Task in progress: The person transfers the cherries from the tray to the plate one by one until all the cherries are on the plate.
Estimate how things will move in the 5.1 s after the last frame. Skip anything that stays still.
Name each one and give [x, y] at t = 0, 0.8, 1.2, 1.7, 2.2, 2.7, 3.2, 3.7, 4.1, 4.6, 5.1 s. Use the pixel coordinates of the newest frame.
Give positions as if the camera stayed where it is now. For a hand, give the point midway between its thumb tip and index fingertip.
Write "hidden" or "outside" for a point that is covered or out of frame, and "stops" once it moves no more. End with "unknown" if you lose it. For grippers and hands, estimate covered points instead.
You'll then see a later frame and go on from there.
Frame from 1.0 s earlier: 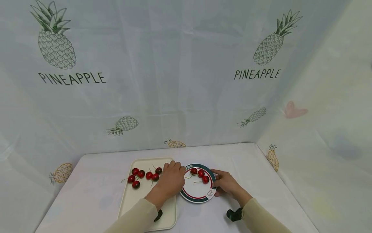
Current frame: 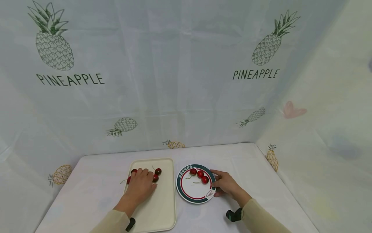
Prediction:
bright red cherry: [149, 175] [149, 175] [149, 175] [149, 175] [150, 174] [154, 175] [162, 174] [179, 178] [191, 179] stops
left hand: [152, 185] [148, 186] [145, 185] [144, 185] [141, 181] [143, 181] [152, 181] [172, 181] [184, 182] [185, 184] [185, 185]

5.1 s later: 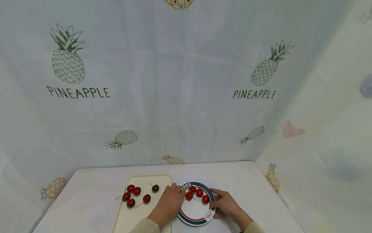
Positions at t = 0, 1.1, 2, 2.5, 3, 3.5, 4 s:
dark red cherry: [146, 199] [146, 199] [146, 199] [147, 198] [150, 196] [152, 193] [161, 191]
left hand: [183, 202] [149, 193] [136, 208] [134, 205] [136, 203] [139, 199] [147, 198]

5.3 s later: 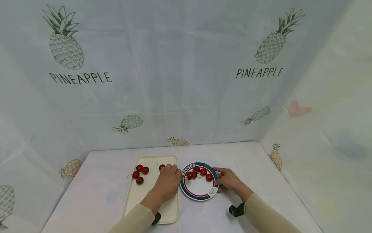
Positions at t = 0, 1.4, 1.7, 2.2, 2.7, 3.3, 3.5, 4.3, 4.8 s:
dark red cherry: [189, 175] [199, 179] stops
left hand: [179, 180] [191, 183] [192, 181] [186, 179] [162, 177] [129, 174] [122, 176] stops

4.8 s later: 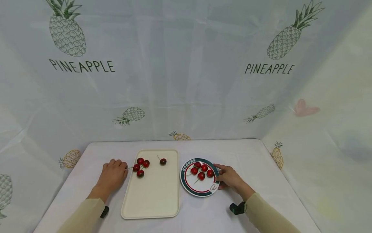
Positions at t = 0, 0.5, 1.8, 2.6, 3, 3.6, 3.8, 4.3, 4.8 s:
dark red cherry: [136, 168] [136, 168] [148, 163] [178, 171] [194, 176] [206, 180] stops
left hand: [124, 172] [125, 172] [136, 169] [168, 175] [184, 178] [198, 182] stops

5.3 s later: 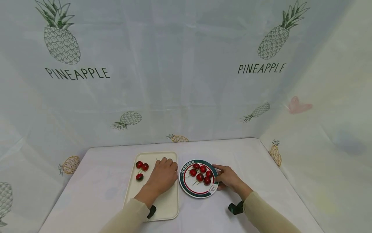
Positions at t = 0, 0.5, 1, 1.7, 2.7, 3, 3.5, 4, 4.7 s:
red cherry: [139, 164] [139, 164] [139, 164] [139, 164] [139, 164] [139, 164] [139, 164] [139, 162] [141, 155]
left hand: [175, 173] [145, 172] [144, 171] [135, 171] [136, 180] [136, 184] [138, 171] [134, 172] [126, 166]

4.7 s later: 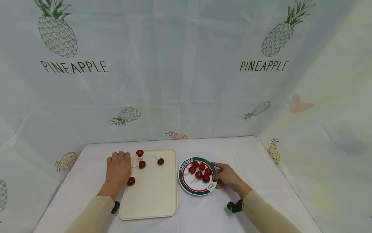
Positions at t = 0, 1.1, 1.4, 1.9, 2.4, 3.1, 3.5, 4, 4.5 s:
red cherry: [139, 153] [186, 171] [190, 174] stops
left hand: [124, 163] [173, 175] [178, 176] [180, 176] [180, 177] [165, 172] [142, 166] [130, 168] [130, 169]

